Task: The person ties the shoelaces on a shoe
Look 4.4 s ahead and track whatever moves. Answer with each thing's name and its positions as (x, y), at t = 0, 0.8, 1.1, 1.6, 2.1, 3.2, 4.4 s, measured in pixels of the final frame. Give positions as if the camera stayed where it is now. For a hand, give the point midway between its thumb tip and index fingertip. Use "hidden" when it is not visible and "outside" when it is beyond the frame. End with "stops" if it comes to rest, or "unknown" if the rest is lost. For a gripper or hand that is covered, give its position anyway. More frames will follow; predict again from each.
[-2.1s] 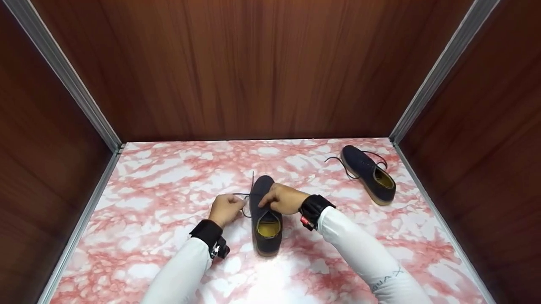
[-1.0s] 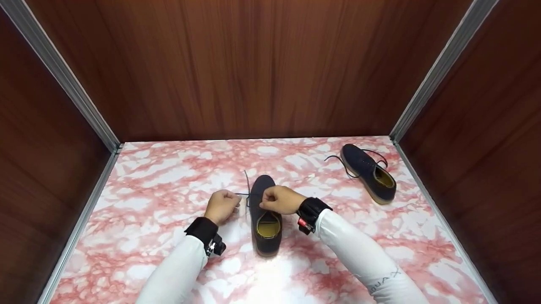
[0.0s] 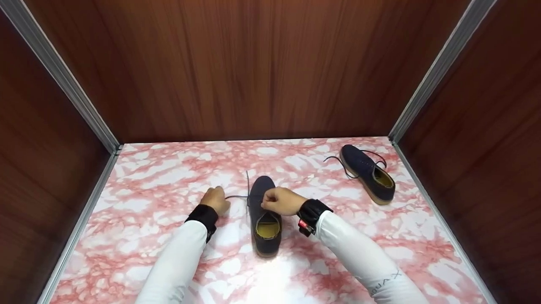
dark shoelace: (249, 198) (250, 199) (250, 198) (250, 196) (252, 191) (267, 207) (266, 202)
left hand: (228, 196) (226, 200) (225, 201) (225, 197) (233, 190) (273, 218) (265, 194)
right hand: (270, 204) (270, 204) (269, 200) (272, 200) (273, 196) stops

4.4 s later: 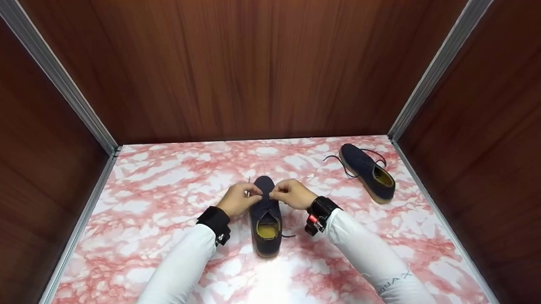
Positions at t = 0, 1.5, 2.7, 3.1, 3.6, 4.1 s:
left hand: (265, 194) (262, 195) (264, 205) (261, 203) (258, 207) (260, 209)
right hand: (276, 195) (275, 222) (281, 208) (280, 208) (288, 201) (290, 202)

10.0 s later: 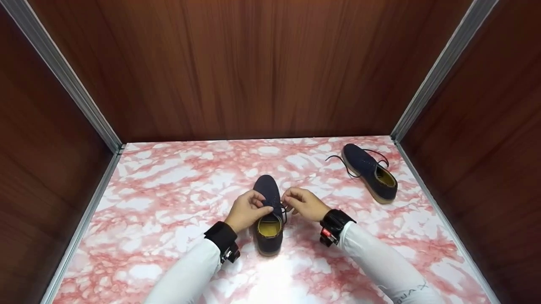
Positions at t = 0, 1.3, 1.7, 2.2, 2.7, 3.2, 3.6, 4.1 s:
left hand: (273, 202) (258, 197) (249, 198) (247, 200) (252, 201) (255, 200) (259, 199) (258, 203)
right hand: (287, 199) (291, 198) (296, 198) (295, 204) (292, 218) (303, 220) (300, 212) (295, 203)

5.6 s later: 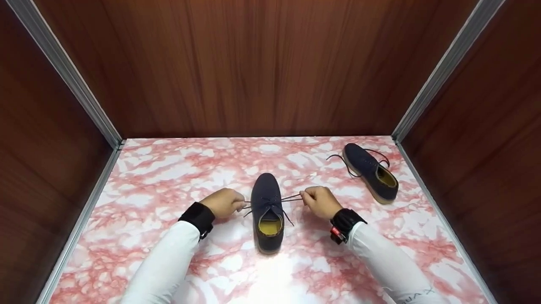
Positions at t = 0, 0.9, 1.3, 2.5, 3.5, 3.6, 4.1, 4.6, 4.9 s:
navy suede shoe with yellow lining: (268, 213) (268, 213) (268, 213) (268, 213) (268, 214) (268, 214) (269, 211) (264, 197) (255, 182)
dark shoelace: (270, 203) (271, 204) (270, 204) (270, 206) (270, 206) (270, 206) (271, 203) (265, 188) (255, 174)
left hand: (246, 205) (245, 214) (246, 214) (252, 208) (262, 218) (262, 218) (265, 216) (261, 199) (251, 186)
right hand: (308, 196) (310, 197) (311, 198) (301, 197) (282, 217) (282, 218) (281, 219) (274, 204) (265, 190)

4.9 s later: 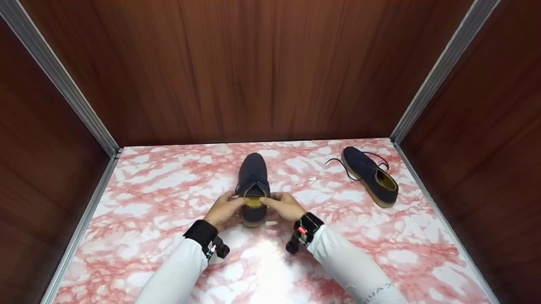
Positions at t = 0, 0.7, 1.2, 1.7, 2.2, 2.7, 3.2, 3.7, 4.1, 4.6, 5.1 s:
navy suede shoe with yellow lining: (254, 189) (239, 174) stops
dark shoelace: (254, 181) (238, 166) stops
navy suede shoe with yellow lining: (370, 176) (370, 176) (370, 176) (370, 176) (370, 176) (370, 176) (370, 176) (370, 176) (371, 177) (370, 176) (359, 174)
left hand: (250, 193) (241, 183) (234, 181) (232, 185) (228, 181) (246, 177) (272, 181) (294, 188) (310, 190) (312, 194) (308, 195)
right hand: (264, 196) (249, 185) (248, 182) (251, 187) (268, 187) (311, 176) (363, 156) (391, 162) (398, 169) (392, 180) (377, 183)

